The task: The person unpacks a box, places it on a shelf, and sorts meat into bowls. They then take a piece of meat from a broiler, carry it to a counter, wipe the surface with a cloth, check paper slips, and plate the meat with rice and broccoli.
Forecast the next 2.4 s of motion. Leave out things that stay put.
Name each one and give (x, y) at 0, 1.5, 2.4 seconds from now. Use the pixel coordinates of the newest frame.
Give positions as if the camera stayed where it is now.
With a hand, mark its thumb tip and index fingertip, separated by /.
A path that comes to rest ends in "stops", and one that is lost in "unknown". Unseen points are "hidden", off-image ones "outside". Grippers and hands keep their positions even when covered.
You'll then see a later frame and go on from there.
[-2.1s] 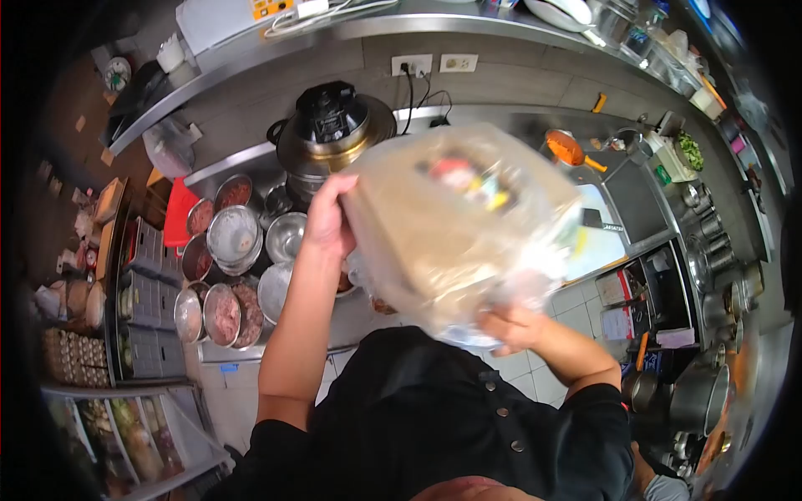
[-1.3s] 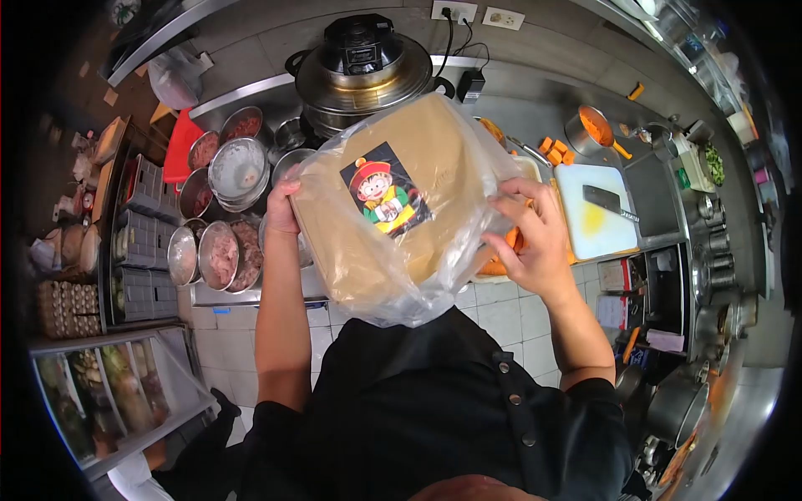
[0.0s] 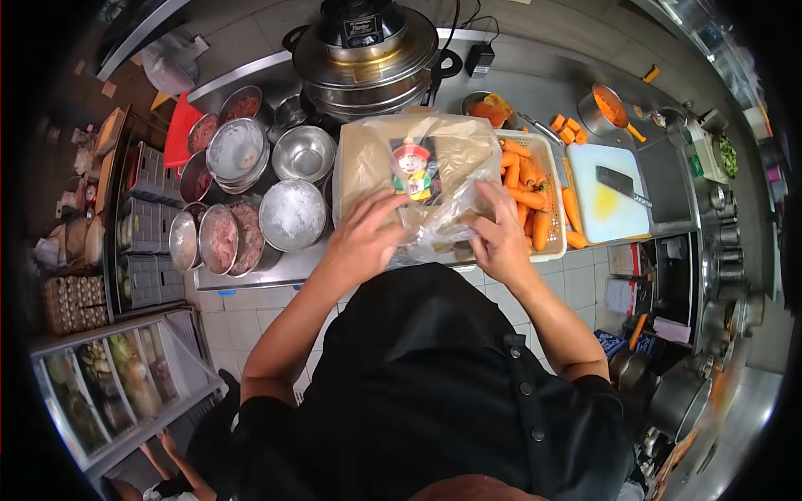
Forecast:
brown paper pack in clear plastic bag with cartoon sticker: (417, 185) (386, 180) (402, 189)
left hand: (398, 241)/(402, 222) (417, 230)/(428, 191) (412, 266)/(421, 260)
right hand: (476, 228)/(468, 211) (451, 179)/(452, 174) (452, 223)/(424, 192)

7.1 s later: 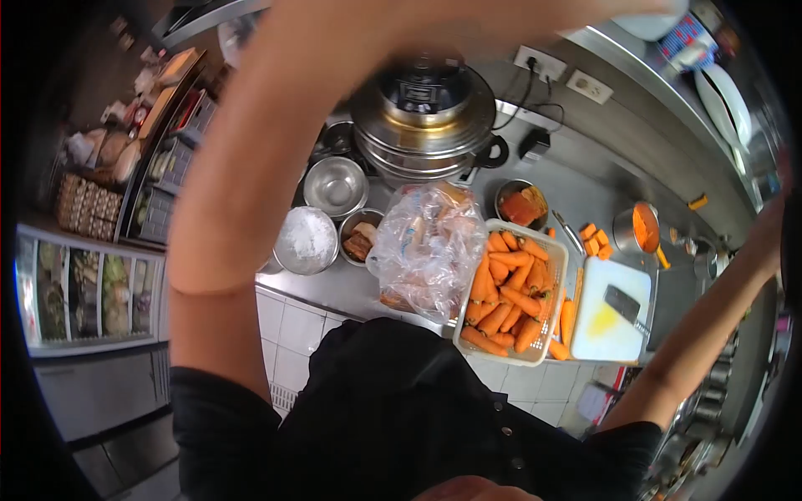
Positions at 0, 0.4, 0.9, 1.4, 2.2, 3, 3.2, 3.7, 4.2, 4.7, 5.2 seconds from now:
steel mixing bowl: (335, 185) (335, 185) (335, 185) (334, 186) (320, 178) (332, 187) (329, 187) (332, 178) (337, 188) (331, 187) (257, 145)
left hand: outside (288, 293)/(289, 287) (273, 341)/(276, 340) (245, 340)/(246, 341) (232, 316)/(235, 318) (203, 285)/(204, 282) (198, 280)/(198, 277) (196, 291)/(196, 287) (185, 278)/(186, 273) (182, 275)/(182, 271) (167, 215)/(168, 206)
right hand: (782, 189)/(775, 162) (432, 262)/(429, 262) (335, 192)/(342, 191) (359, 188)/(367, 185) (342, 189)/(341, 181) (350, 193)/(360, 194) (345, 193)/(358, 188) (351, 182)/(356, 182) (353, 195)/(355, 197) (347, 194)/(351, 199) (266, 160)/(269, 155)

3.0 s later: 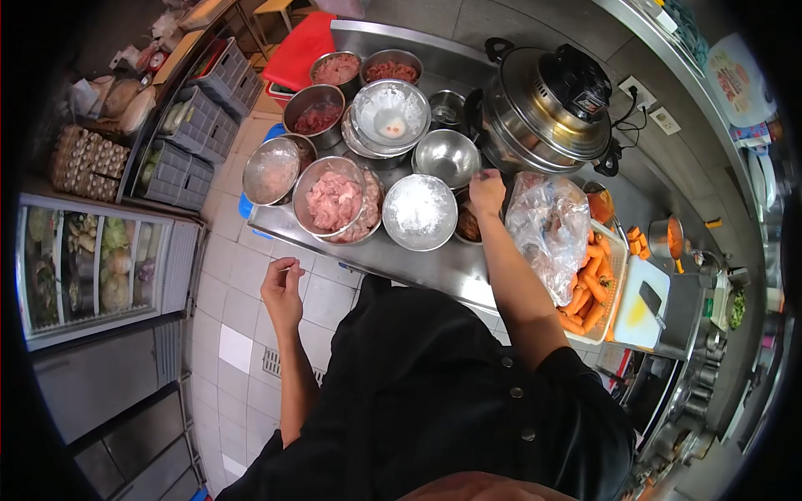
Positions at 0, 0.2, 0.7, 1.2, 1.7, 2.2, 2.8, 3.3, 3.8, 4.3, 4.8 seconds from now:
steel mixing bowl: (446, 159) (444, 159) (456, 150) (450, 161) (446, 158) (418, 96) (221, 144) (213, 140) (261, 104) (273, 107) (252, 113)
portion of raw red meat slices: hidden hidden hidden hidden hidden hidden hidden (305, 103) (266, 73) (260, 118) (240, 111)
left hand: (295, 262)/(295, 257) (292, 256)/(291, 251) (278, 268)/(276, 263) (259, 251)/(259, 245) (257, 247)/(256, 242) (243, 162)/(245, 151) (198, 151)/(204, 147) (191, 143)/(197, 140) (238, 108)/(243, 102) (246, 115)/(257, 104) (225, 121)/(233, 113)
right hand: (475, 169)/(481, 172) (470, 169)/(480, 165) (482, 159)/(487, 160) (470, 171)/(473, 174) (467, 170)/(471, 176) (437, 117)/(438, 112) (301, 124)/(305, 110) (308, 100)/(309, 94) (263, 73)/(267, 65) (265, 113)/(264, 107) (325, 119)/(328, 119)

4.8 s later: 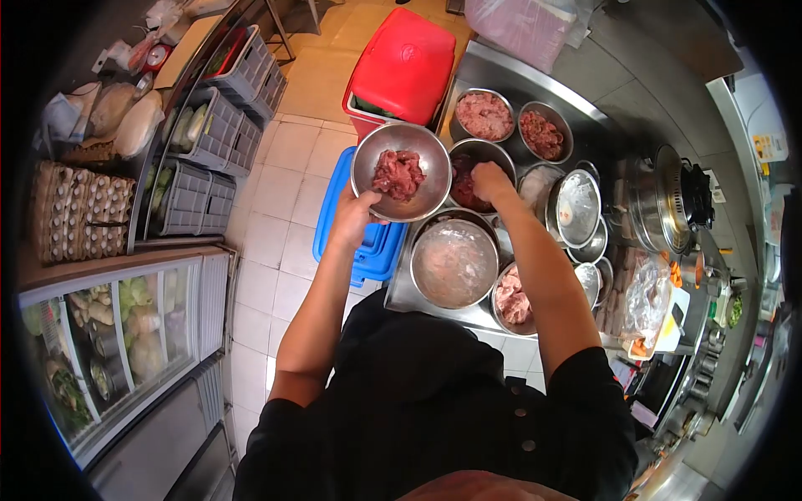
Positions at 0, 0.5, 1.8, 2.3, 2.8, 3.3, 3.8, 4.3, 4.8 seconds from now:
steel mixing bowl: (401, 172) (417, 166) (408, 166) (391, 172) (392, 173) (401, 177) (426, 179) (349, 211) (389, 264)
portion of raw red meat slices: (397, 174) (412, 171) (408, 173) (390, 178) (391, 181) (397, 187) (420, 191) (361, 217) (402, 269)
steel bowl of pale pink meat: (514, 298) (514, 298) (514, 298) (514, 298) (514, 298) (514, 298) (514, 298) (514, 298) (557, 285)
left hand: (376, 190)/(375, 171) (395, 181)/(391, 159) (384, 186)/(381, 164) (365, 189)/(362, 170) (366, 191)/(364, 173) (380, 191)/(379, 177) (406, 196)/(411, 186) (335, 240)/(340, 222) (377, 302)/(377, 278)
right hand: (480, 181)/(478, 179) (477, 152)/(472, 145) (493, 146)/(492, 146) (481, 190)/(482, 187) (472, 179)/(472, 177) (488, 154)/(483, 148) (449, 191)/(446, 182) (586, 292)/(589, 288) (597, 297)/(599, 300)

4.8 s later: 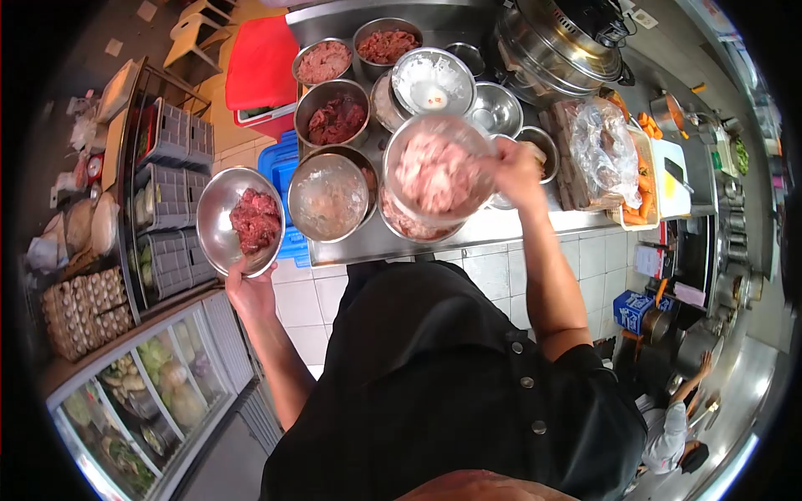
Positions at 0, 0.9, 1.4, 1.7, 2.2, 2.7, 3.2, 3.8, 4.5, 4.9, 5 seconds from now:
steel mixing bowl: (241, 222) (276, 246) (254, 246) (252, 244) (240, 228) (252, 199) (278, 174) (226, 226) (306, 198) (552, 220) (559, 230)
portion of raw red meat slices: (254, 220) (282, 244) (268, 243) (264, 243) (253, 230) (263, 203) (278, 191) (240, 222) (310, 198) (544, 220) (551, 232)
steel bowl of pale pink meat: (439, 169) (417, 200) stops
left hand: (239, 255)/(241, 237) (277, 282)/(263, 262) (250, 278)/(251, 264) (242, 276)/(243, 262) (229, 259)/(230, 246) (234, 228)/(236, 217) (254, 201)/(255, 185) (224, 252)/(230, 236) (294, 232)/(286, 208) (517, 210)/(508, 174) (509, 204)/(503, 175)
right hand: (480, 157)/(489, 160) (428, 166)/(431, 148) (325, 137)/(325, 136) (337, 123)/(340, 121) (327, 109)/(323, 109) (316, 93)/(307, 90) (269, 187)/(260, 181) (350, 151)/(352, 145) (444, 167)/(449, 164) (576, 237)/(575, 239) (575, 248)/(574, 250)

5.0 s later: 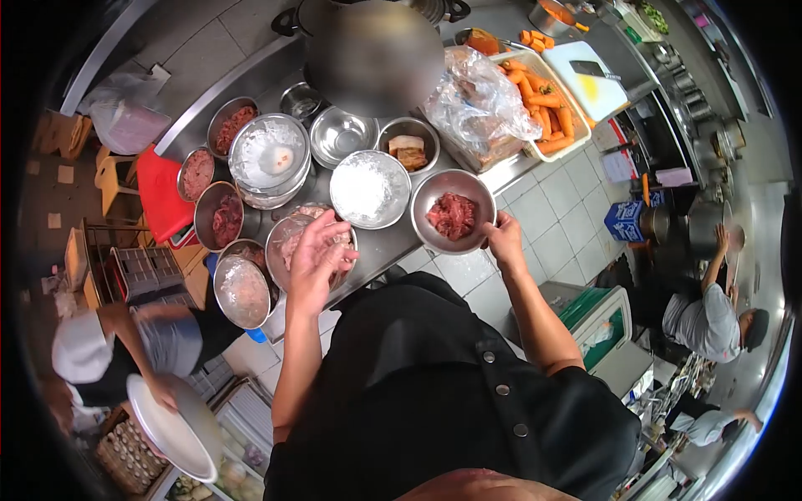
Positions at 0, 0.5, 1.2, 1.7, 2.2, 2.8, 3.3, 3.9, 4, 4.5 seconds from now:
steel mixing bowl: (452, 212) (440, 197) stops
portion of raw red meat slices: (451, 215) (436, 201) stops
turbo broiler lid: outside outside (365, 7) outside outside outside outside outside outside outside
piece of roast pork belly: hidden hidden hidden hidden hidden outside (407, 1) outside outside outside
left hand: (338, 240)/(330, 211) (292, 248)/(286, 222) outside outside outside outside outside outside outside outside
right hand: (480, 221)/(480, 223) (488, 193)/(491, 197) (542, 57)/(539, 56) (515, 30)/(514, 30) outside outside (421, 3)/outside outside outside outside

